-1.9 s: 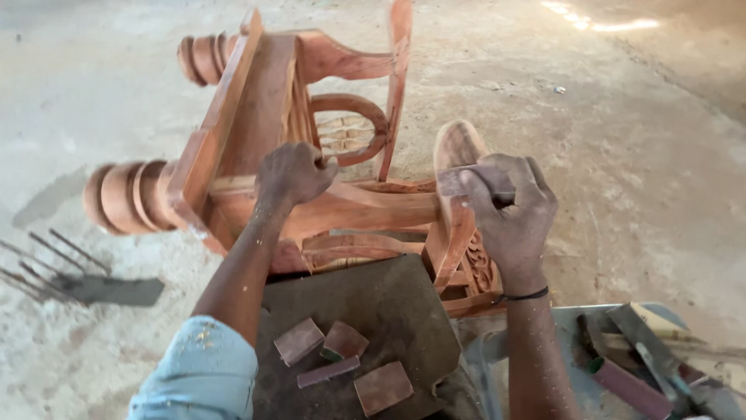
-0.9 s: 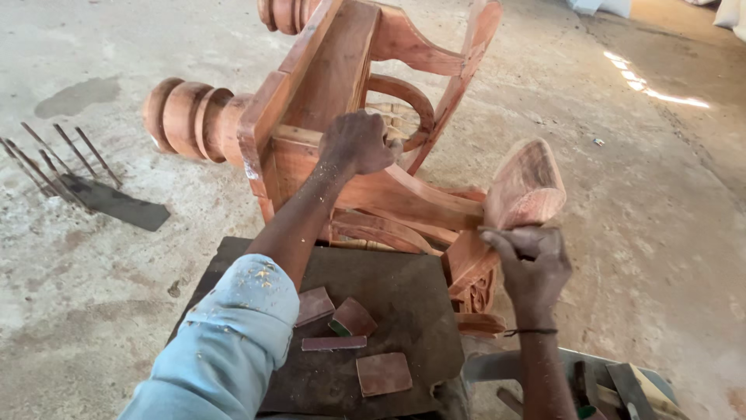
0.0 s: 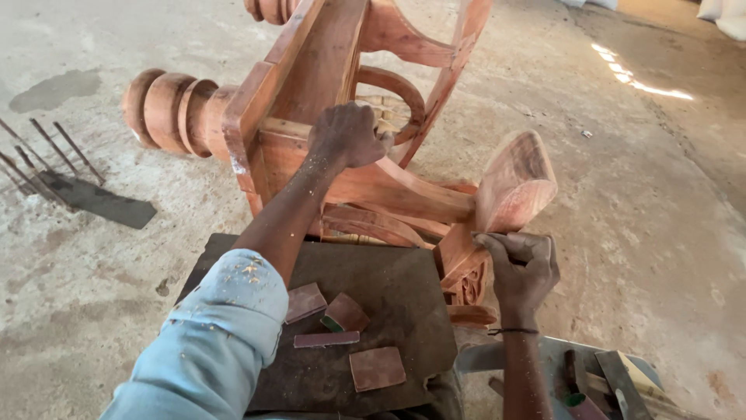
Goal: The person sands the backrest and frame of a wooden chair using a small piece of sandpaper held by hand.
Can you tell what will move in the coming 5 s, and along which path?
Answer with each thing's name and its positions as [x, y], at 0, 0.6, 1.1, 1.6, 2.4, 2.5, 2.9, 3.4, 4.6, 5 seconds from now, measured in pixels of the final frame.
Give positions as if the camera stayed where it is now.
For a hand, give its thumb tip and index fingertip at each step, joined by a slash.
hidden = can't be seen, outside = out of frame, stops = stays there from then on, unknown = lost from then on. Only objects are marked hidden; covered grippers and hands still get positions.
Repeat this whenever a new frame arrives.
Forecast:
small folded piece of reddish-brown sandpaper: [508, 243] [526, 215] [533, 201] [557, 190] [548, 183] [568, 168] [545, 195] [536, 222] [521, 229] [528, 216]
left hand: [388, 139]/[364, 135] [387, 139]/[366, 136] [388, 138]/[367, 138] [390, 135]/[368, 136] [388, 136]/[365, 139] [388, 134]/[366, 137] [386, 137]/[364, 138] [389, 133]/[368, 135] [391, 143]/[371, 150] [393, 142]/[379, 143]
right hand: [485, 231]/[506, 238] [501, 204]/[523, 220] [510, 194]/[522, 214] [532, 182]/[559, 196] [540, 171]/[555, 183] [561, 158]/[579, 170] [530, 180]/[555, 189] [523, 202]/[541, 206] [506, 215]/[529, 229] [505, 208]/[529, 222]

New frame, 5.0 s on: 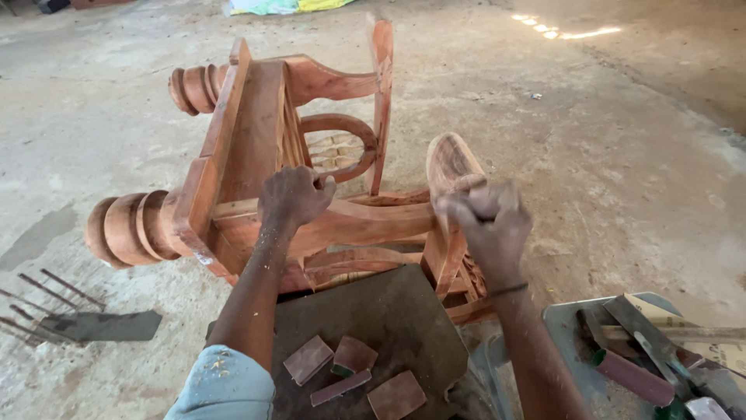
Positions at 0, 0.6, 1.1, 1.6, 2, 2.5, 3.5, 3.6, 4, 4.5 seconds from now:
small folded piece of reddish-brown sandpaper: [471, 204] [471, 237] [465, 230] [467, 223] [480, 198] [528, 162] [475, 182] [465, 173] [474, 182] [468, 167]
left hand: [333, 182]/[323, 186] [333, 181]/[318, 192] [332, 179]/[314, 193] [331, 176]/[317, 185] [332, 176]/[314, 182] [329, 178]/[311, 183] [326, 176]/[308, 180] [332, 180]/[312, 189] stops
right hand: [448, 205]/[474, 208] [444, 233]/[462, 238] [442, 233]/[458, 232] [441, 217]/[458, 220] [463, 184]/[485, 196] [512, 159]/[540, 144] [480, 199]/[460, 150] [478, 206]/[456, 156] [479, 213]/[469, 161] [480, 191]/[468, 149]

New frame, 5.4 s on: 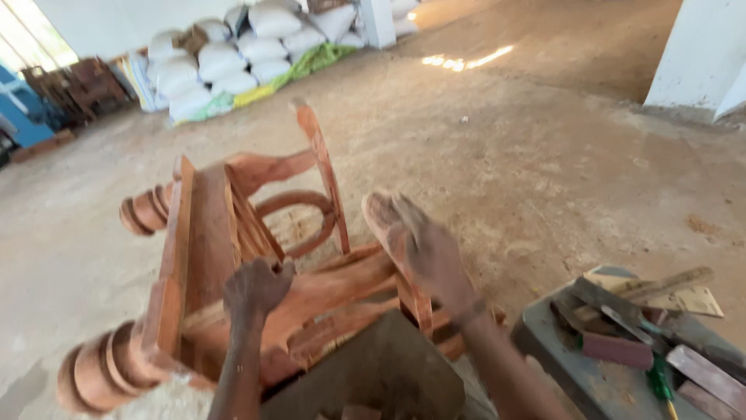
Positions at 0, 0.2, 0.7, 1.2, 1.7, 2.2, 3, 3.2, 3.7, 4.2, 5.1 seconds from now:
small folded piece of reddish-brown sandpaper: [397, 213] [404, 211] [404, 213] [401, 241] [405, 215] [450, 222] [410, 219] [411, 215] [404, 238] [414, 235] [358, 265]
left hand: [290, 262]/[273, 280] [292, 265]/[279, 283] [292, 259]/[278, 276] [293, 262]/[279, 278] [292, 262]/[280, 278] [290, 263]/[279, 277] [288, 259]/[273, 276] [289, 258]/[272, 274] [290, 261]/[272, 277] [289, 255]/[275, 267] [366, 258]/[363, 233]
right hand: [400, 227]/[391, 191] [417, 237]/[405, 202] [401, 233]/[409, 194] [405, 259]/[403, 220] [408, 259]/[406, 217] [463, 226]/[469, 205] [393, 212]/[405, 207] [391, 215]/[406, 212] [387, 223]/[396, 223] [396, 233]/[411, 229] [378, 155]/[366, 169]

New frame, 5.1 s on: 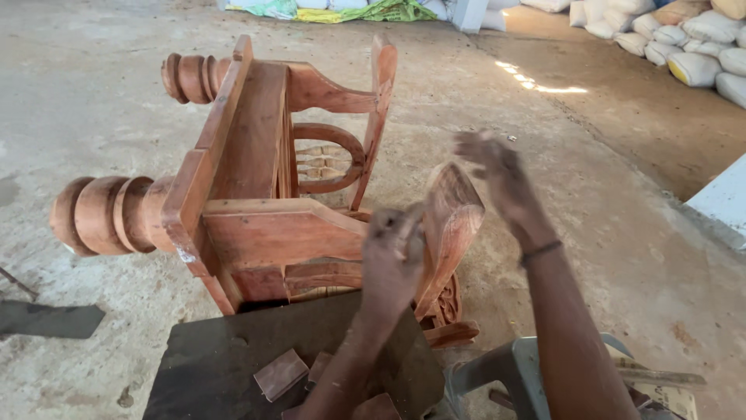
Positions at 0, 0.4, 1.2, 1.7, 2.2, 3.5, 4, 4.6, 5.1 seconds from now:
small folded piece of reddish-brown sandpaper: [407, 231] [452, 221] [459, 187] [456, 203] [445, 227] [434, 223] [454, 208] [468, 192] [449, 223]
left hand: [418, 228]/[427, 202] [469, 249]/[462, 211] [472, 214]/[476, 171] [465, 232]/[461, 191] [458, 242]/[461, 206] [440, 242]/[459, 214] [457, 229]/[474, 203] [472, 234]/[474, 200] [457, 239]/[476, 215]
right hand: [488, 132]/[456, 140] [489, 133]/[437, 154] [502, 136]/[441, 150] [509, 136]/[444, 148] [511, 136]/[448, 147] [523, 146]/[454, 148] [524, 148]/[458, 146] [523, 148]/[456, 148] [525, 154]/[458, 152]

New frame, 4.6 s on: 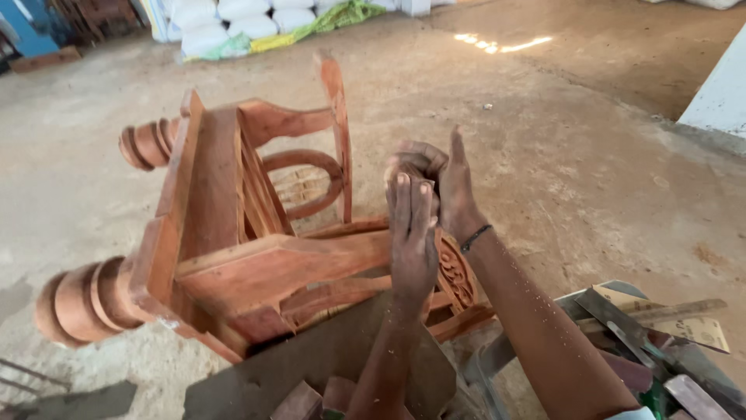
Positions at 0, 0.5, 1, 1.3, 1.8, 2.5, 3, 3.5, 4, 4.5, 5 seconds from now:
small folded piece of reddish-brown sandpaper: [417, 194] [411, 228] [402, 237] [409, 208] [400, 242] [407, 219] [401, 234] [403, 245] [401, 249] [411, 206] [410, 228]
left hand: [433, 233]/[426, 199] [425, 241]/[433, 213] [412, 252]/[419, 216] [418, 236]/[420, 206] [415, 248]/[426, 220] [407, 236]/[429, 211] [408, 249]/[420, 221] [417, 257]/[422, 233] [416, 266]/[418, 241] [418, 235]/[417, 204] [422, 246]/[417, 215]

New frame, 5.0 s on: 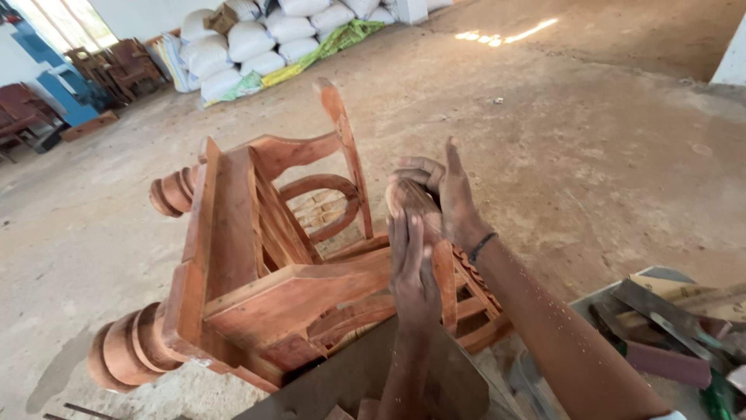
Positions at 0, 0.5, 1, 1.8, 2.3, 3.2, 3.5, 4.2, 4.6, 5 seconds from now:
small folded piece of reddish-brown sandpaper: [409, 228] [407, 223] [406, 220] [405, 227] [400, 209] [407, 222] [399, 200] [403, 207] [396, 208] [389, 202]
left hand: [422, 245]/[415, 214] [420, 246]/[409, 216] [419, 232]/[406, 205] [414, 243]/[402, 213] [408, 244]/[395, 192] [412, 264]/[400, 199] [420, 235]/[398, 181] [403, 247]/[410, 189] [400, 240]/[398, 184] [397, 233]/[390, 179]
right hand: [456, 140]/[399, 164] [452, 134]/[394, 157] [452, 133]/[395, 155] [450, 134]/[395, 160] [447, 136]/[396, 160] [448, 137]/[400, 161] [454, 141]/[403, 162] [441, 161]/[427, 163] [449, 163]/[409, 179] [446, 163]/[409, 178]

